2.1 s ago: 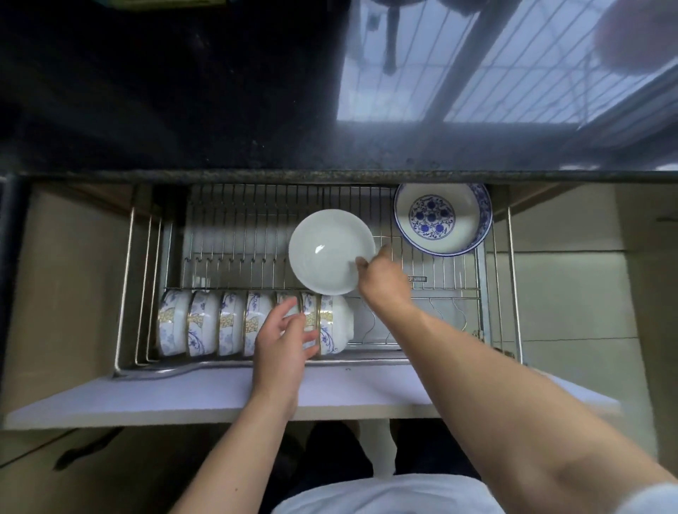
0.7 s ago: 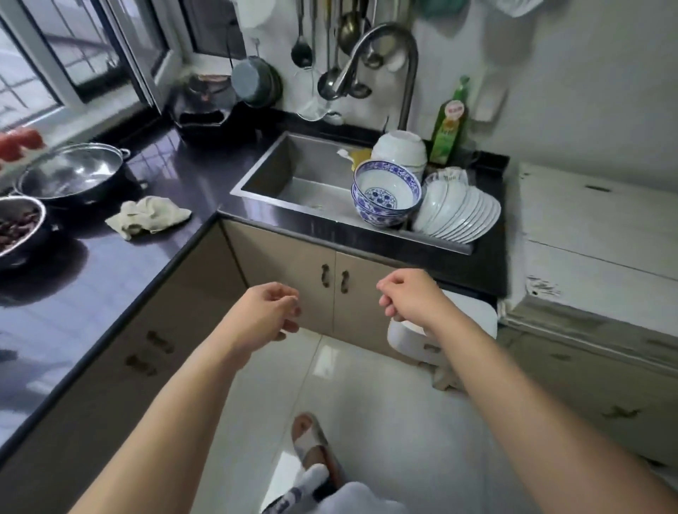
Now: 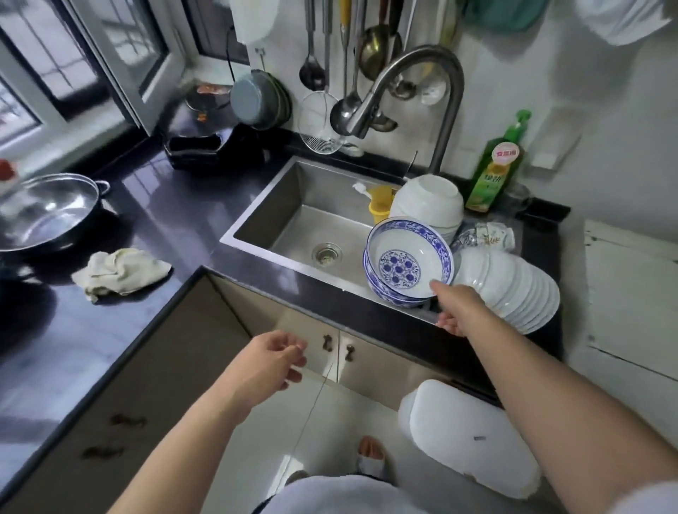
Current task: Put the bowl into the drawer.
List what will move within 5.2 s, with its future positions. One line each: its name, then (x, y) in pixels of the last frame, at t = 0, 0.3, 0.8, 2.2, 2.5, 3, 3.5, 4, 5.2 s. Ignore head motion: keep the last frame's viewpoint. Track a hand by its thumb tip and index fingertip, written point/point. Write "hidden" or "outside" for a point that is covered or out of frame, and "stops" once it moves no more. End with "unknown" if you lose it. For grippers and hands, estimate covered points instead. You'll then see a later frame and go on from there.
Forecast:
blue-and-white patterned bowl: (409, 258) (412, 253) (418, 251) (277, 411) outside hidden hidden hidden hidden
blue-and-white patterned bowl: (394, 296) (394, 296) (394, 296) (410, 267) (329, 334) outside outside outside outside
left hand: (298, 348)/(307, 352) (302, 332)/(311, 332) (332, 322)/(343, 321) (285, 482)/(281, 458) outside unknown
right hand: (432, 282)/(438, 306) (433, 288)/(436, 293) (442, 277)/(439, 279) (408, 306)/(401, 304) (348, 372)/(342, 364) outside outside outside outside

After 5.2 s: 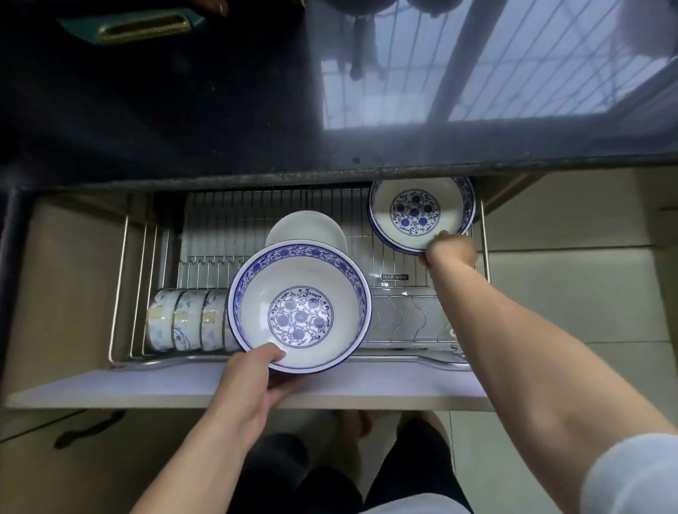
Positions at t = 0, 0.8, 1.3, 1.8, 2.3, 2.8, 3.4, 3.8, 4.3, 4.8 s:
blue-and-white patterned bowl: (300, 306) (418, 267) (415, 211) (414, 212) (382, 213) stops
blue-and-white patterned bowl: (422, 212) (358, 245) (358, 245) (358, 245) (358, 245) (358, 245) hidden hidden hidden hidden
white bowl: (306, 228) (306, 228) (306, 228) (306, 228) (306, 228) (305, 251) (380, 255) (436, 211) (428, 211) (429, 209)
white bowl: hidden hidden hidden hidden hidden hidden (300, 253) (300, 253) (306, 253) (327, 260)
left hand: (283, 359)/(292, 343) (340, 301)/(334, 337) (259, 332)/(268, 344) (260, 333)/(267, 345) (262, 331)/(268, 348) (258, 332)/(266, 346) (260, 330)/(267, 341) (273, 334)/(275, 342) (279, 257)/(266, 272) (287, 263)/(282, 296)
right hand: (441, 233)/(433, 245) (478, 300)/(472, 304) (467, 226)/(454, 234) (445, 239)/(445, 242) (389, 307)/(389, 313) (331, 271)/(332, 279) (413, 287)/(406, 298) (468, 236)/(456, 243) (441, 227)/(445, 240) (394, 261)/(395, 277)

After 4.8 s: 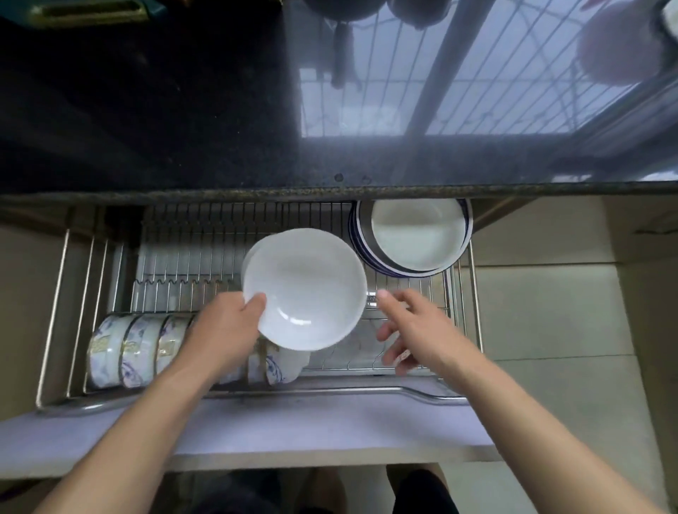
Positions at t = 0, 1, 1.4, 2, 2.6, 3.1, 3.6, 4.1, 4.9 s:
blue-and-white patterned bowl: (367, 237) (367, 237) (367, 237) (367, 237) (367, 237) (367, 237) (424, 252) (409, 258) (409, 258)
white bowl: (305, 288) (424, 229) (417, 233) (394, 222) hidden hidden hidden hidden hidden
white bowl: (252, 250) (263, 295) (306, 302) (456, 259) (425, 239) (431, 223) (428, 219) stops
left hand: (259, 290)/(252, 329) (225, 303)/(222, 322) (264, 311)/(265, 333) (376, 275)/(385, 310) (369, 230)/(370, 265) (366, 237)/(375, 259) (365, 230)/(367, 204) (332, 339)/(342, 326) (333, 342)/(342, 335)
right hand: (380, 291)/(381, 307) (465, 246)/(456, 256) (443, 245)/(449, 267) (499, 288)/(484, 279) (467, 247)/(481, 231) (473, 217)/(472, 224) (458, 231)/(437, 233) (395, 284)/(388, 254) (414, 307)/(420, 284)

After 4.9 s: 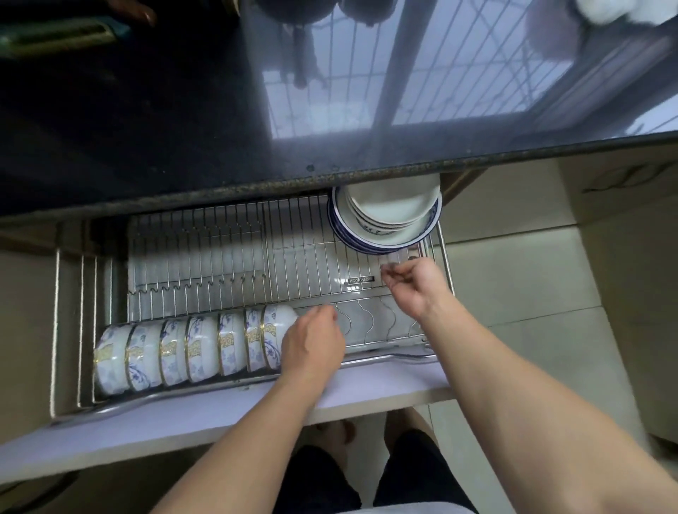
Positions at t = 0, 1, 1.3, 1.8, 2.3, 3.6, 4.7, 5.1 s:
left hand: (325, 321)/(333, 315) outside outside outside outside outside outside outside

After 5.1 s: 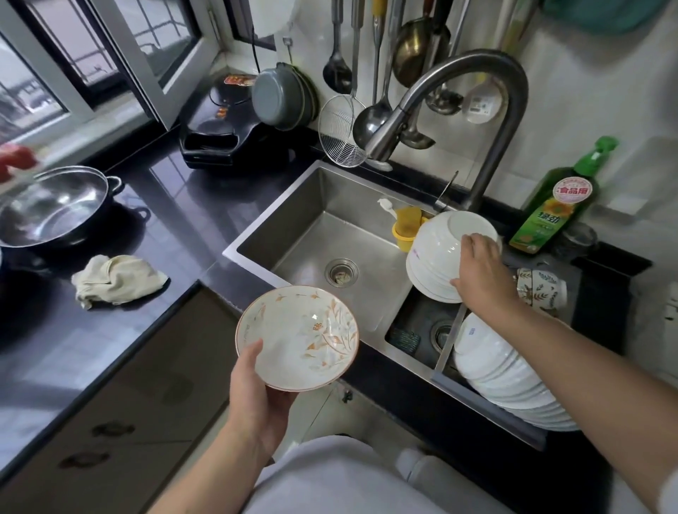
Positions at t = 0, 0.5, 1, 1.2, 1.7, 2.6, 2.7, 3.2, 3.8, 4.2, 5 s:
orange floral bowl: (297, 338) (311, 338) (311, 329) (315, 319) (196, 407) hidden hidden hidden outside outside outside
orange floral bowl: (453, 244) (455, 242) (469, 232) (503, 209) (333, 342) outside outside outside outside outside outside
left hand: (265, 339)/(273, 324) (281, 339)/(288, 322) (284, 333)/(290, 314) (287, 325)/(296, 305) (174, 426)/(177, 402) unknown
right hand: (455, 286)/(470, 241) (458, 287)/(473, 247) (471, 279)/(491, 235) (482, 260)/(526, 224) (372, 351)/(367, 336) outside outside outside outside outside outside

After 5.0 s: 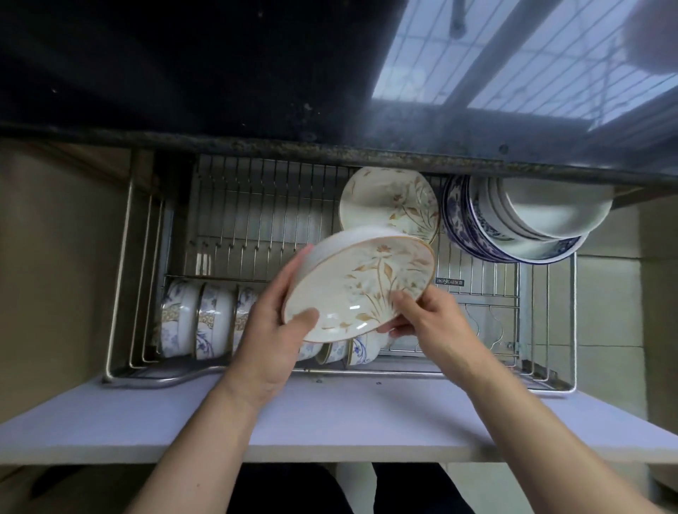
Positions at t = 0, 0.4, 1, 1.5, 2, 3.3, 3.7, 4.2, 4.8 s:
orange floral bowl: (359, 284) (384, 262) (388, 215) (384, 216) (397, 223) hidden hidden hidden hidden
left hand: (319, 316)/(312, 249) (336, 239)/(327, 265) (350, 195)/(329, 222) (348, 210)/(329, 221) (356, 252)/(341, 256) unknown
right hand: (394, 294)/(383, 299) (420, 297)/(405, 298) (448, 287)/(439, 293) (472, 299)/(461, 299) (513, 331)/(504, 329) unknown

